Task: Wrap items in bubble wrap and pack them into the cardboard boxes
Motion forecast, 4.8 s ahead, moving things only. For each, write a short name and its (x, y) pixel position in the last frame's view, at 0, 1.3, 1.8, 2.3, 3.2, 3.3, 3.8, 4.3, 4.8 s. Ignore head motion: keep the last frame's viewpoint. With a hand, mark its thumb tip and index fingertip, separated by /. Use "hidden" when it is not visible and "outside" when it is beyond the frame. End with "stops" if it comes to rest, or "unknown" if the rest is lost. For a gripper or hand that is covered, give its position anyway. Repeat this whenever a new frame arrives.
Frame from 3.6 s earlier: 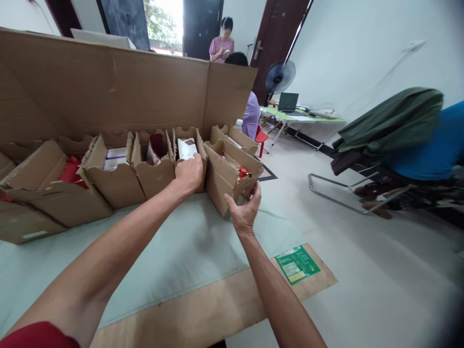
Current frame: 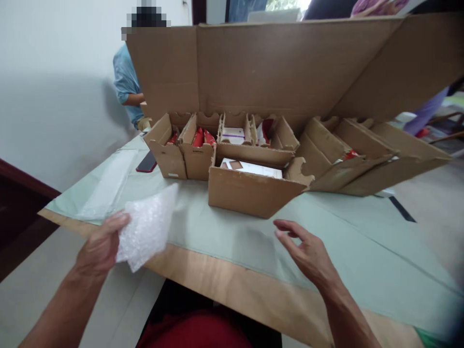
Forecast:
bubble wrap sheet: (147, 226) hidden (143, 222) (196, 243) (225, 252) (226, 255) stops
bubble wrap sheet: hidden (298, 269) (347, 291) (347, 291) (347, 291) (347, 291) (347, 291) (374, 298) (384, 312)
right hand: (275, 231)/(271, 223) (329, 253)/(340, 243) (323, 255)/(348, 241) (227, 238)/(223, 245) (291, 255)/(285, 240) (257, 256)/(253, 236) (241, 262)/(242, 241) (337, 315)/(324, 291) (238, 267)/(235, 246)

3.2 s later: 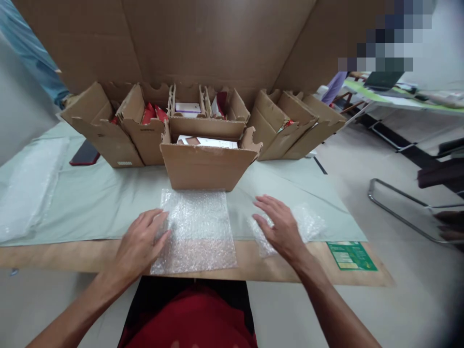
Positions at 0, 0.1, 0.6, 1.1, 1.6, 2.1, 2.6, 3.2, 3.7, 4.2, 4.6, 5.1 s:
bubble wrap sheet: (194, 230) (195, 233) (195, 233) (193, 233) (194, 235) (184, 238) (196, 238) (196, 226) (210, 227) (192, 237) (189, 242) (192, 238)
bubble wrap sheet: (297, 226) (297, 226) (297, 226) (306, 230) (312, 239) stops
left hand: (169, 230)/(171, 216) (182, 232)/(184, 212) (186, 242)/(187, 216) (182, 244)/(185, 217) (189, 254)/(195, 227) (153, 285)/(168, 251) (159, 246)/(160, 250) (164, 220)/(161, 209) (177, 217)/(176, 217) (177, 282)/(192, 255) (178, 271)/(184, 259) (180, 246)/(183, 238)
right hand: (251, 216)/(246, 205) (224, 225)/(219, 208) (211, 235)/(210, 215) (285, 251)/(276, 237) (209, 240)/(204, 222) (218, 283)/(209, 256) (235, 245)/(232, 246) (221, 217)/(223, 210) (241, 233)/(244, 231) (196, 276)/(185, 269) (208, 266)/(203, 263) (211, 257)/(211, 237)

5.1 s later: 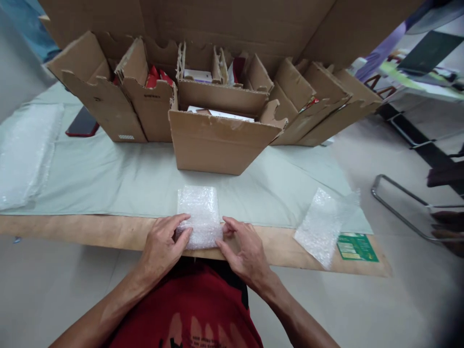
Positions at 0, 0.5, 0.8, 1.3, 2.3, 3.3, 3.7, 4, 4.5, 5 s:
cardboard box with white carton: (220, 131) (220, 131) (220, 131) (220, 131) (220, 131) (230, 130) (224, 132) (223, 135) (218, 134) (223, 133)
bubble wrap sheet: (199, 218) (198, 216) (198, 211) (190, 218) (206, 216) (278, 142) (342, 90) (306, 80) (263, 109) (455, 201)
left hand: (186, 225)/(190, 217) (187, 222)/(190, 213) (180, 224)/(178, 208) (181, 218)/(178, 198) (189, 215)/(196, 202) (230, 134)/(238, 128) (215, 132)/(221, 126) (215, 135)/(221, 126) (211, 128)/(217, 123) (170, 133)/(157, 102)
right hand: (218, 238)/(219, 219) (206, 251)/(202, 230) (206, 233)/(198, 226) (199, 213)/(194, 209) (222, 219)/(222, 201) (273, 155)/(269, 152) (338, 110)/(342, 107) (293, 100)/(299, 88) (262, 123)/(258, 125) (310, 123)/(304, 123)

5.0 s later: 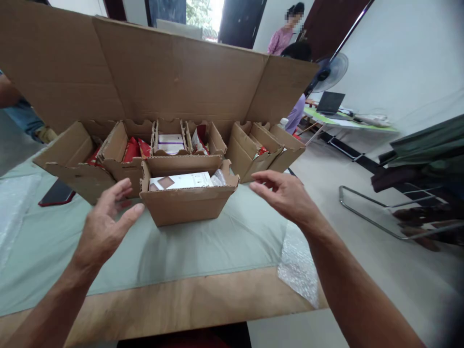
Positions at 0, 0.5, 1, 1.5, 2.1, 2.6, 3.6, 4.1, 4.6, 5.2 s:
cardboard box with white carton: (188, 193) (200, 210) (227, 223) (242, 225) (260, 232) (260, 196) (255, 188) (243, 175) (234, 159) (229, 152)
cardboard box with dark red pouch: (205, 140) (205, 140) (205, 140) (205, 140) (205, 140) (205, 140) (205, 140) (205, 140) (205, 140) (206, 154)
left hand: (140, 204)/(129, 178) (166, 237)/(151, 211) (194, 257)/(174, 219) (207, 230)/(203, 206) (221, 217)/(222, 202) (227, 192)/(225, 174) (218, 210)/(217, 186) (218, 210)/(218, 189) (219, 209)/(219, 190) (216, 205)/(215, 187)
right hand: (248, 182)/(247, 179) (235, 222)/(234, 196) (272, 237)/(269, 206) (280, 271)/(290, 239) (272, 276)/(315, 237) (268, 226)/(308, 199) (253, 213)/(298, 194) (240, 208)/(264, 189) (226, 193)/(230, 175) (210, 163)/(206, 155)

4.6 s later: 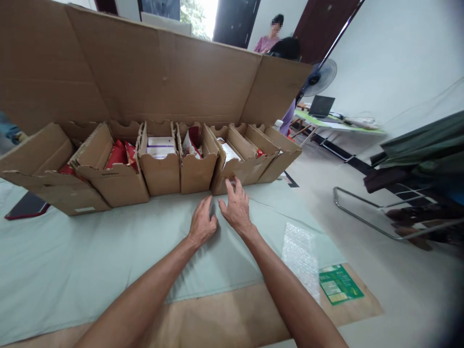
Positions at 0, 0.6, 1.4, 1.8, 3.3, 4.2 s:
cardboard box with dark red pouch: (197, 159) (197, 158) (250, 251) (174, 202) (173, 198) (173, 198)
bubble wrap sheet: (301, 259) (301, 259) (301, 259) (301, 259) (210, 334) (205, 339)
left hand: (213, 217)/(213, 195) (209, 213)/(209, 193) (189, 270)/(183, 237) (149, 238)/(132, 213) (181, 319)/(184, 302) (178, 326)/(187, 306)
right hand: (221, 199)/(225, 180) (203, 167)/(199, 159) (272, 288)/(268, 264) (205, 222)/(205, 202) (240, 263)/(238, 266) (243, 286)/(237, 287)

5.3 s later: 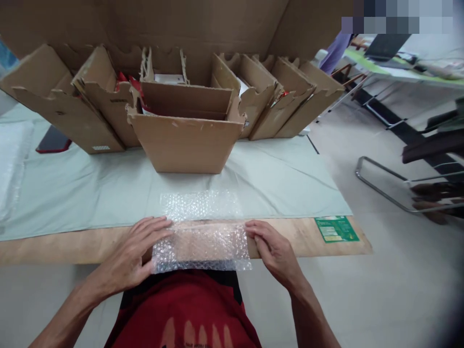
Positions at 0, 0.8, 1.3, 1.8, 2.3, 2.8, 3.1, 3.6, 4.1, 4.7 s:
bubble wrap sheet: (202, 233) (200, 237) (200, 233) (203, 223) (207, 221) (205, 230) (211, 213) (211, 214) (210, 223) (202, 224)
left hand: (154, 251)/(174, 234) (179, 239)/(191, 222) (172, 217)/(174, 193) (171, 213)/(169, 188) (161, 242)/(177, 221) (166, 251)/(182, 231) (172, 218)/(172, 222) (176, 210)/(172, 211) (171, 206)/(166, 203) (166, 196)/(167, 194)
right hand: (258, 233)/(246, 231) (235, 231)/(229, 219) (224, 202)/(221, 196) (229, 191)/(227, 180) (247, 255)/(238, 230) (256, 252)/(246, 252) (253, 212)/(248, 213) (243, 207)/(243, 206) (240, 229)/(238, 210) (233, 248)/(220, 238)

